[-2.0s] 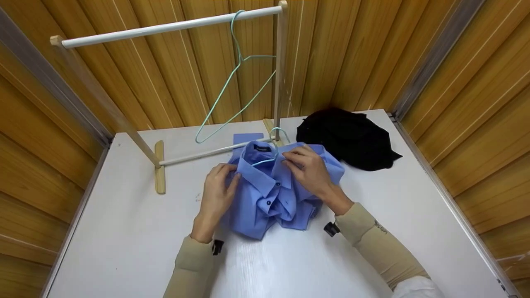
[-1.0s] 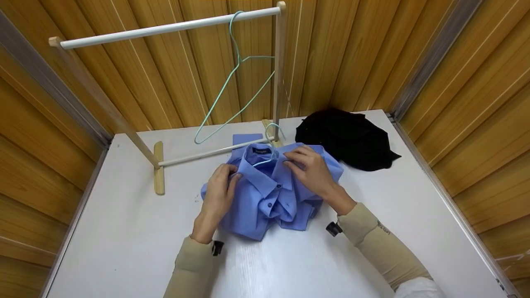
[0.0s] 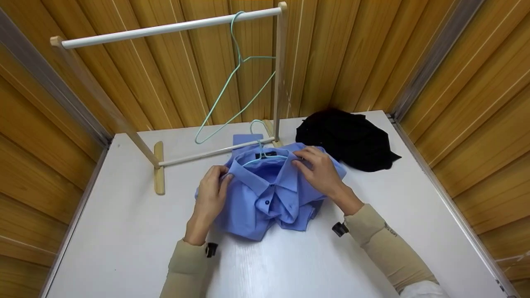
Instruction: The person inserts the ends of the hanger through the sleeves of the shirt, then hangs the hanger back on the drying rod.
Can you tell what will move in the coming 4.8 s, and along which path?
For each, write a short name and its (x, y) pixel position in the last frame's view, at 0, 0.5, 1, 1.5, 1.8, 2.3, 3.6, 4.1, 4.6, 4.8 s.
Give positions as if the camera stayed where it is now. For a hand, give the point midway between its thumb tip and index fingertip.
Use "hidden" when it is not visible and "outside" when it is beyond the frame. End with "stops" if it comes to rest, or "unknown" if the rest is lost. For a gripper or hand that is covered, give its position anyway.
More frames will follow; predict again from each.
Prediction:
blue collared shirt: (265, 193) (265, 193) (265, 194) (264, 195) (259, 196) (256, 197) (244, 192) (235, 186) (230, 184) (226, 184)
light blue wire hanger: (263, 154) (263, 154) (264, 155) (261, 156) (250, 159) (243, 159) (208, 150) (196, 144) (190, 141) (183, 142)
left hand: (235, 176) (233, 182) (233, 187) (227, 188) (219, 191) (215, 194) (190, 189) (181, 188) (173, 186) (169, 187)
right hand: (297, 161) (298, 161) (298, 161) (298, 164) (304, 166) (307, 170) (310, 175) (305, 196) (301, 201) (299, 202)

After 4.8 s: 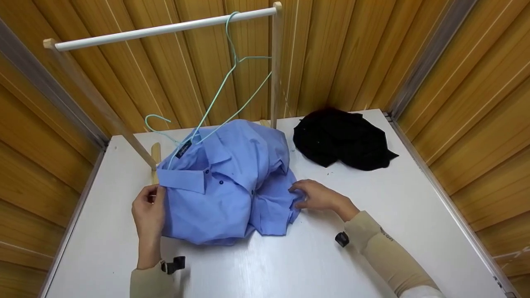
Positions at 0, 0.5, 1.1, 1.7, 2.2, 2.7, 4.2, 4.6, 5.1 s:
blue collared shirt: (224, 185) (216, 184) (202, 179) (191, 174) (182, 166) (175, 158) (160, 144) stops
light blue wire hanger: (180, 144) (166, 143) (138, 140) (120, 133) (107, 124) (95, 112) (80, 80) (85, 76) (90, 75)
left hand: (166, 189) (154, 191) (137, 191) (124, 187) (114, 180) (103, 171) (83, 144) (87, 139) (90, 135)
right hand: (297, 202) (294, 205) (291, 207) (289, 208) (288, 209) (289, 210) (296, 210) stops

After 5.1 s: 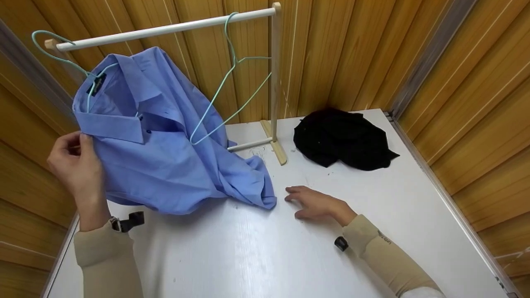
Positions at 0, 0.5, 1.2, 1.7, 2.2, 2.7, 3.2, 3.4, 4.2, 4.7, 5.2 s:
light blue wire hanger: (89, 75) (92, 71) (92, 71) (98, 76) (98, 82) stops
left hand: (89, 136) (90, 131) (91, 128) (95, 131) (94, 137) (89, 141) (89, 143) (89, 145) (96, 155) (132, 159) (162, 168)
right hand: (297, 211) (296, 211) (296, 211) (296, 211) (296, 211) (297, 210) (301, 207) (304, 201) (322, 169) (330, 159) (332, 158)

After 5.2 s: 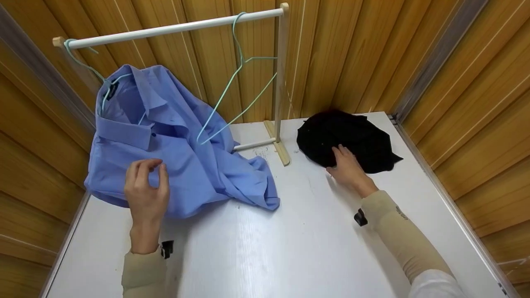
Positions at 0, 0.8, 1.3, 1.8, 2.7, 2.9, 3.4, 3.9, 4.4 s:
black shirt: (349, 141) (348, 141) (347, 145) (343, 151) (341, 152) (341, 153) (341, 152) (342, 154) (338, 160)
left hand: (167, 166) (200, 181) (207, 185) (210, 186) (213, 189) (213, 189) (215, 190) (216, 191) (224, 192)
right hand: (336, 160) (337, 164) (336, 170) (335, 181) (341, 153) (342, 149) (342, 157) (341, 163) (339, 171)

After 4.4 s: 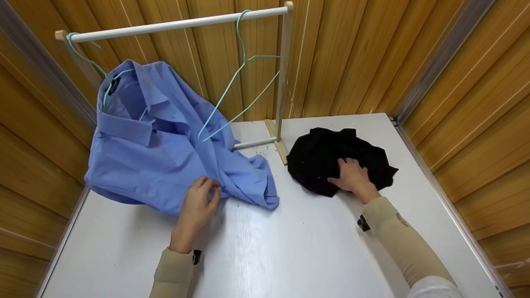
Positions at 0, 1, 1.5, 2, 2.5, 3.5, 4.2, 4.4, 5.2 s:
black shirt: (339, 161) (321, 175) (312, 180) (300, 183) (287, 186) (283, 185) stops
left hand: (224, 190) (236, 193) (239, 194) (242, 194) (245, 192) (252, 185) stops
right hand: (339, 171) (324, 186) (313, 190) (300, 195) (286, 196) (280, 196) (283, 194) (285, 192) (315, 166)

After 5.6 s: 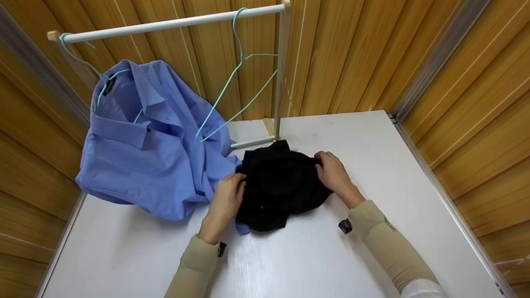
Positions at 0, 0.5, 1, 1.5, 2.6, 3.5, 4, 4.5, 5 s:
left hand: (250, 181) (250, 179) (249, 178) (248, 179) (251, 175) (245, 171) (243, 168) stops
right hand: (320, 163) (322, 164) (324, 159) (324, 154) (316, 152) (309, 163) (300, 168) (295, 171) (303, 163)

